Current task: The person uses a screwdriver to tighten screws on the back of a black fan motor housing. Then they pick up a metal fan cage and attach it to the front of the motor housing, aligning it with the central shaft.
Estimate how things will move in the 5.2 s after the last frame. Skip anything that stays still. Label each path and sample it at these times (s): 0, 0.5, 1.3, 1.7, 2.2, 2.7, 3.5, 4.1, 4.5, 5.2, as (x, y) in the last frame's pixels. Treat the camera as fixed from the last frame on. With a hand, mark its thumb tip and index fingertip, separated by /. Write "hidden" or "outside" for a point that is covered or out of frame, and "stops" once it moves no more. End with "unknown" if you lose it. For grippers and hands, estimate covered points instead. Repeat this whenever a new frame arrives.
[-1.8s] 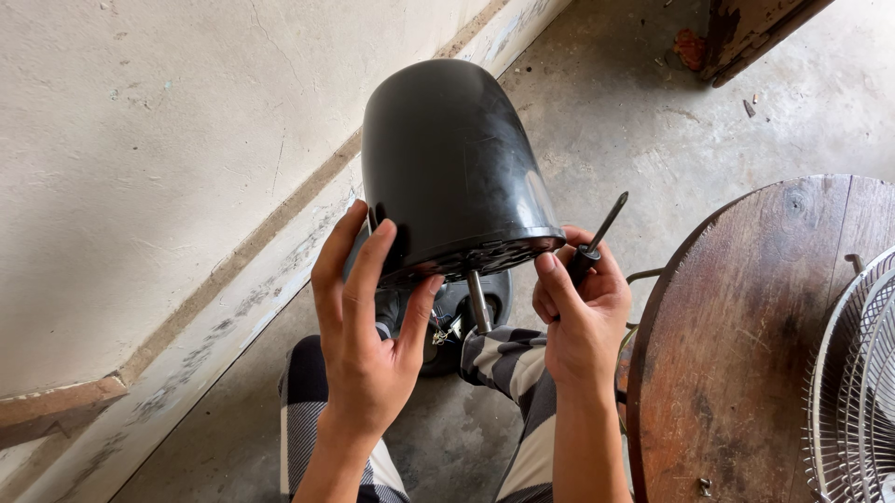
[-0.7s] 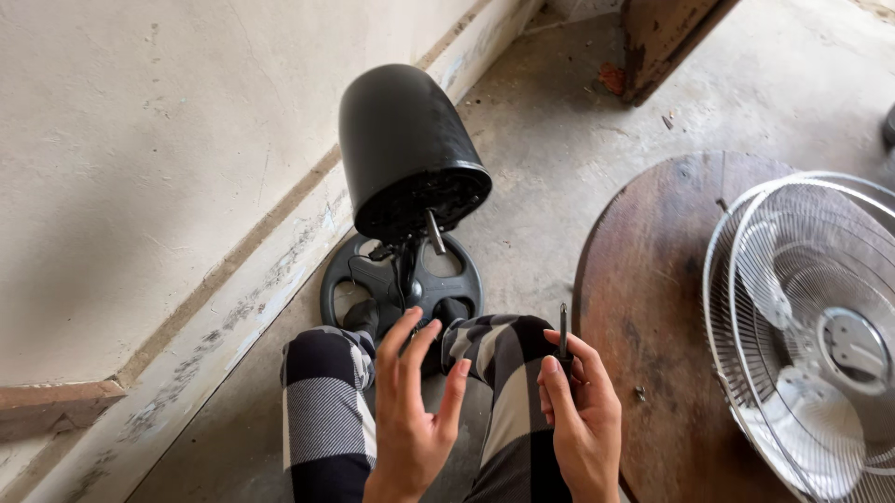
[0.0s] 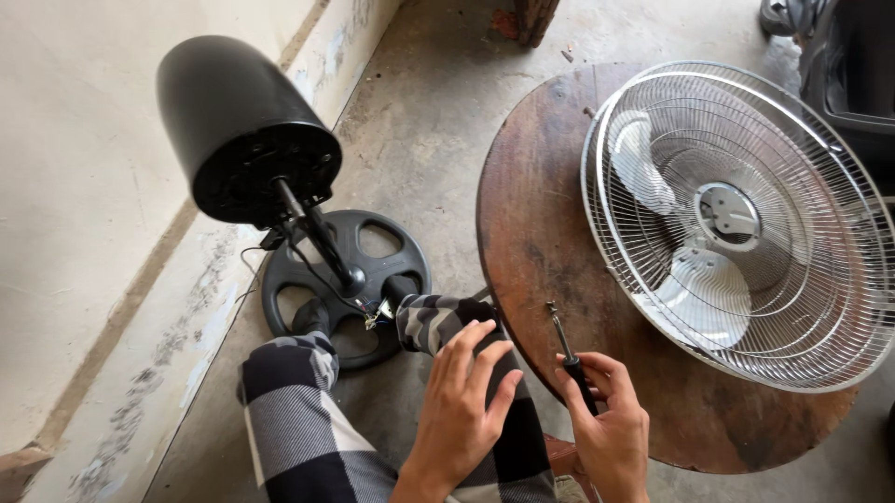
black-handled screwdriver: (572, 363) (589, 358) (595, 362) (597, 366) stops
rear wire fan cage with open center ring: (727, 218) (727, 218) (727, 218) (727, 218) (727, 218) (709, 252) (725, 239) (656, 174) (529, 167) (338, 246)
left hand: (516, 373)/(504, 339) (560, 372)/(555, 350) (578, 375)/(576, 354) (630, 372)/(632, 344) (659, 294)/(650, 251) (629, 265)/(614, 222) (600, 257)/(613, 233) (487, 270)/(496, 241) (281, 341)/(201, 289) outside
right hand: (563, 373)/(580, 352) (578, 365)/(596, 355) (584, 384)/(608, 360) (692, 415)/(707, 405) (783, 410)/(814, 417) (782, 403)/(818, 401) (795, 406)/(823, 389) (746, 374)/(781, 351) (676, 365)/(712, 333) (591, 285)/(602, 253)

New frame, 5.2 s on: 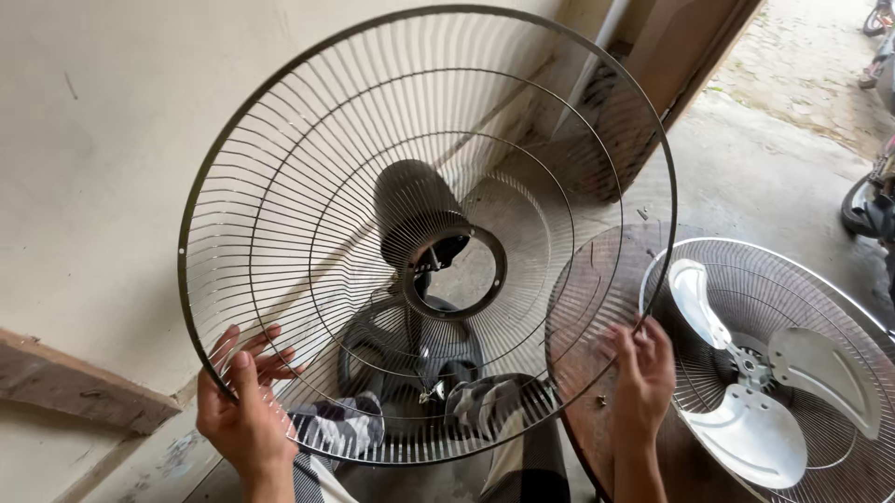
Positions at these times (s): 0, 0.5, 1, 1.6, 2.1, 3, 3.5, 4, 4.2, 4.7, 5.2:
rear wire fan cage with open center ring: (453, 271) (418, 272) (409, 248) (420, 234) stops
left hand: (241, 351)/(236, 328) (219, 333)/(220, 311) (235, 309)/(233, 296) (270, 298)/(263, 289) (273, 302)/(263, 291) (278, 305)/(269, 294) (279, 321)/(268, 314) (330, 357)/(308, 351) (382, 360)/(366, 343) (538, 383)/(530, 366) (627, 393)/(621, 385)
right hand: (625, 335)/(636, 316) (587, 260)/(590, 248) (566, 236)/(570, 230) (570, 212)/(575, 208) (565, 219)/(569, 218) (547, 237)/(582, 214) (533, 253)/(560, 226) (493, 309)/(508, 276) (499, 343)/(511, 308) (577, 398)/(583, 370) (651, 410)/(659, 391)

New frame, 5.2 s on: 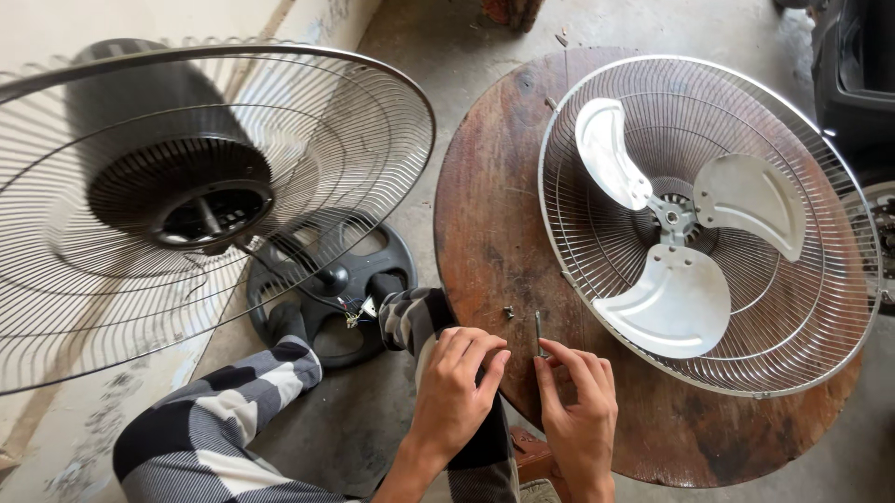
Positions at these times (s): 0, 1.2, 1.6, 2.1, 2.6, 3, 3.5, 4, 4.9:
rear wire fan cage with open center ring: (210, 214) (210, 214) (210, 214) (210, 214) (210, 214) (210, 214) (211, 220) (223, 228) (219, 221)
small metal screw: (509, 314) (510, 317) (514, 326) (498, 338) (417, 350) (327, 324) (271, 224) hidden hidden
left hand: (505, 355)/(499, 346) (523, 316)/(510, 312) (520, 326)/(507, 321) (494, 339)/(488, 334) (384, 356)/(393, 351) (260, 344)/(261, 330) (179, 242)/(153, 230) (180, 241)/(160, 218) (177, 239)/(152, 232)
right hand: (539, 363)/(545, 340) (549, 334)/(554, 324) (534, 344)/(542, 329) (502, 355)/(506, 336) (408, 362)/(408, 350) (313, 331)/(309, 314) (236, 230)/(231, 213) (235, 222)/(236, 209) (220, 218)/(221, 210)

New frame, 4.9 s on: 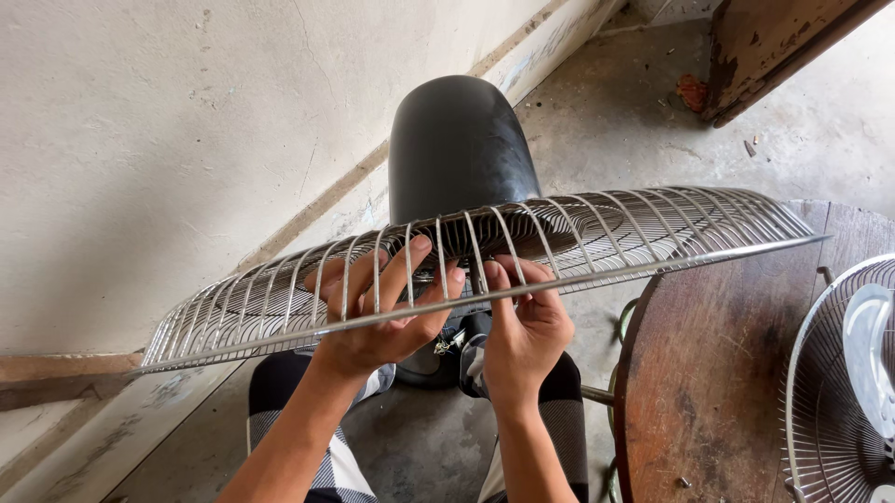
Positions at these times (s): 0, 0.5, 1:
right hand: (492, 269)/(496, 260) (494, 266)/(508, 267) (501, 258)/(518, 262)

